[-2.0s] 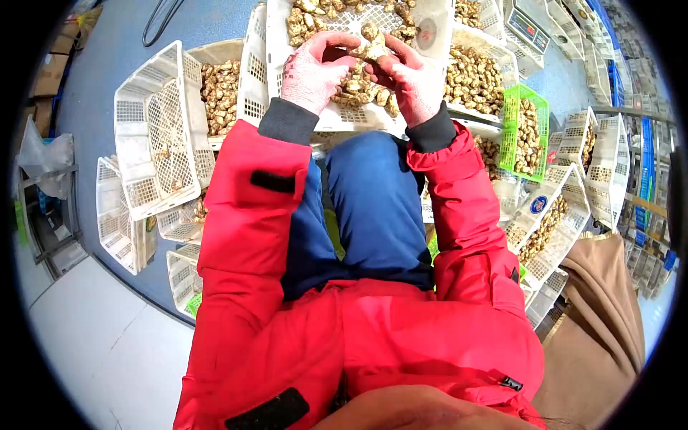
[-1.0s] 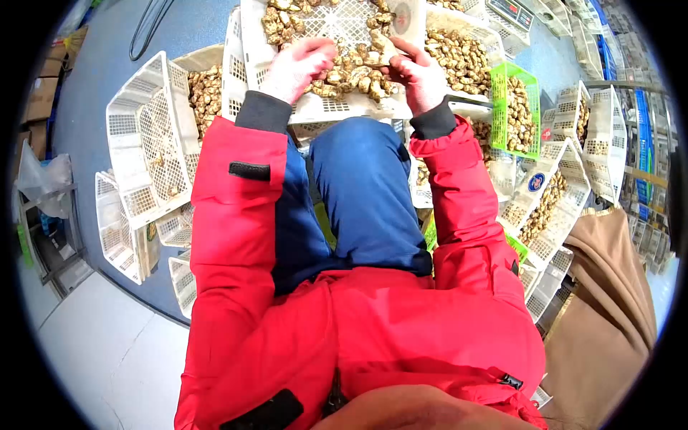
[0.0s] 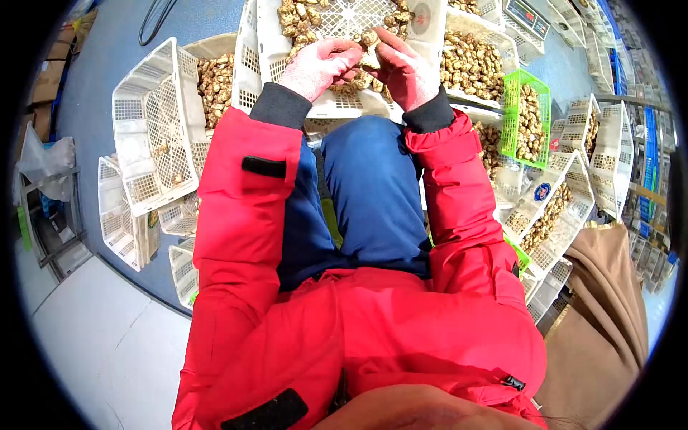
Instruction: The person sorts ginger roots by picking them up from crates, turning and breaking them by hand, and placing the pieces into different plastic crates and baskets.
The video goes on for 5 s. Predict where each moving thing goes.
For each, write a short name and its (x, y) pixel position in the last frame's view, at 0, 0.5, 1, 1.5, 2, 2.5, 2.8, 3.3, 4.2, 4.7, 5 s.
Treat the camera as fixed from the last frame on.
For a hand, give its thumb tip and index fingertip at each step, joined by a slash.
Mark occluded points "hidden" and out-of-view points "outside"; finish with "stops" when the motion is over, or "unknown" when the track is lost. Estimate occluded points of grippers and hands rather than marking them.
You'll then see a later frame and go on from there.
knobby pale ginger root: (370, 47) (381, 44) (468, 1) hidden hidden hidden hidden hidden hidden hidden hidden
small tan ginger root: hidden hidden hidden hidden (355, 29) (455, 75) (446, 81) (411, 69) (352, 45) (348, 42) (346, 40)
left hand: (357, 54)/(360, 51) (347, 57)/(358, 45) (345, 45)/(351, 43) (236, 21)/(259, 13) (253, 20)/(272, 13) (262, 20)/(279, 13) (262, 23)/(278, 16) (321, 35)/(328, 28) (283, 5)/outside (273, 6)/outside (280, 8)/(345, 7)
right hand: (389, 48)/(377, 34) (400, 48)/(392, 31) (478, 13)/(470, 2) (347, 34)/(339, 26) (364, 24)/(353, 12) (462, 73)/(455, 55) (451, 79)/(440, 59) (404, 84)/(406, 48) (350, 54)/(340, 19) (352, 52)/(339, 33) (351, 52)/(337, 33)

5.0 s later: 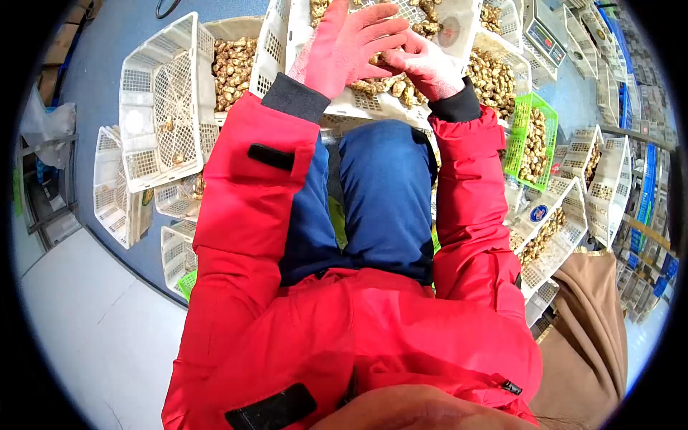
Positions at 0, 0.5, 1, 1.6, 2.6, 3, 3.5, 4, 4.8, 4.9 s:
small tan ginger root: (389, 43) (386, 39) (520, 154) hidden hidden hidden hidden hidden hidden hidden
small tan ginger root: hidden hidden hidden outside (459, 51) hidden hidden hidden hidden hidden
plump pale ginger root: hidden hidden hidden hidden hidden hidden outside (364, 10) (454, 66) (445, 61)
left hand: outside/(396, 11) outside (273, 13)/(297, 6) (277, 13)/(302, 4) (287, 13)/(310, 7) (284, 15)/(309, 7) (284, 8)/(308, 2) (347, 21)/(354, 15) (317, 14)/(332, 13) (319, 14)/(336, 14)
right hand: (393, 56)/(379, 34) (403, 47)/(391, 22) (510, 147)/(515, 139) (349, 4)/outside (461, 66)/(462, 42) (439, 56)/(441, 44) (361, 6)/outside (388, 20)/outside (474, 76)/(466, 50) (462, 69)/(453, 42)

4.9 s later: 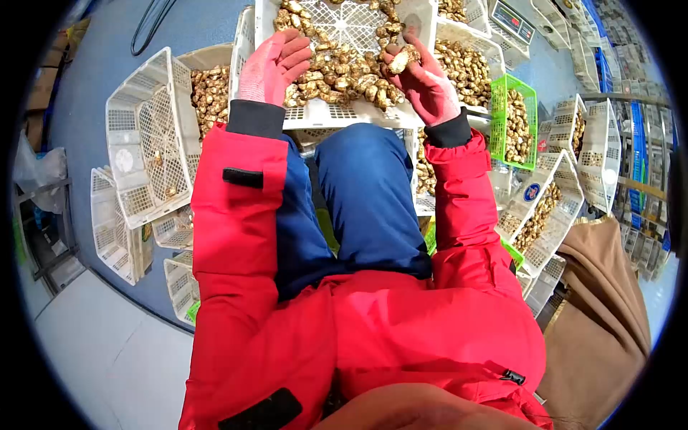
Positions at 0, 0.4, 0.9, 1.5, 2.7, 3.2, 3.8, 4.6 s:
plump pale ginger root: (403, 59) (379, 60) (339, 56) hidden hidden hidden hidden hidden
long ginger root with brown knob: hidden hidden hidden hidden (325, 42) (321, 20) (217, 52) hidden
left hand: (277, 36)/(293, 34) (296, 40)/(312, 37) (318, 44)/(326, 40) (290, 37)/(304, 33) (316, 46)/(333, 50) (305, 37)/(316, 34) (217, 76)/(227, 64) (185, 149)/(192, 142)
right hand: (420, 63)/(410, 39) (381, 66)/(378, 38) (346, 73)/(354, 35) (467, 60)/(450, 49) (356, 29)/outside (357, 33)/(348, 22) (361, 41)/(349, 33) outside

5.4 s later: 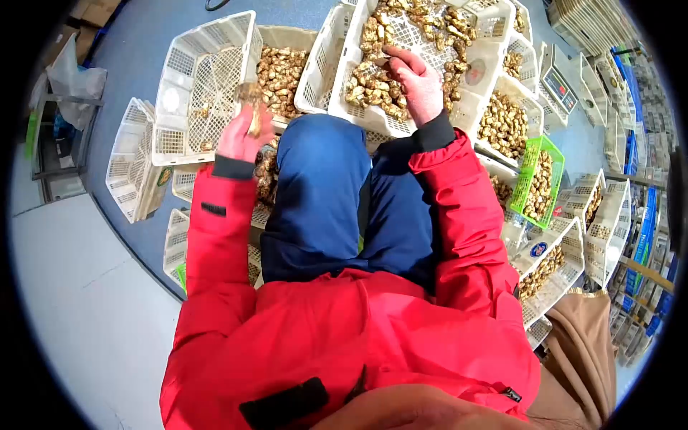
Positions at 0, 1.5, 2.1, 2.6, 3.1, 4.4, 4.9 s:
thick brown ginger root: hidden (410, 56) (387, 66) (399, 60) (397, 68) (416, 61) (417, 69)
left hand: (245, 110)/(263, 108) (380, 48)/(384, 45) (381, 51)/(378, 49) (378, 44)/(380, 47) (388, 55)/(384, 48) (388, 61)/(392, 62) (371, 53)/(374, 49)
right hand: (398, 63)/(389, 50) (415, 74)/(409, 74) (403, 72)/(399, 51) (405, 73)/(404, 51) (413, 67)/(405, 55) (423, 64)/(421, 52) (433, 60)/(417, 53)

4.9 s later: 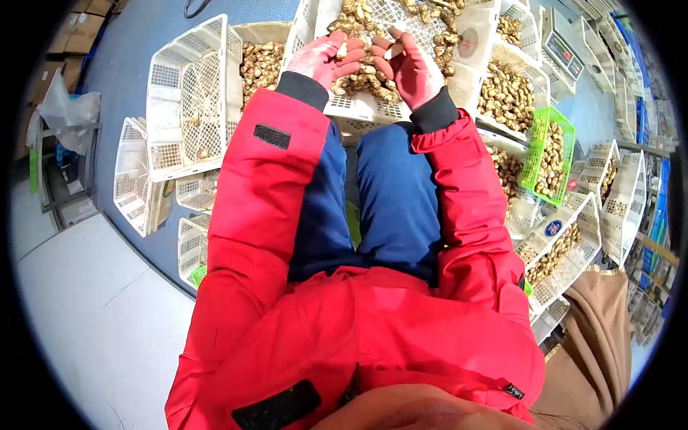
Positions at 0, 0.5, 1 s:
white and brown ginger piece: (341, 49) (332, 29) (336, 39)
right hand: (408, 37)/(391, 32) (399, 50)/(391, 32) (390, 60)/(382, 40)

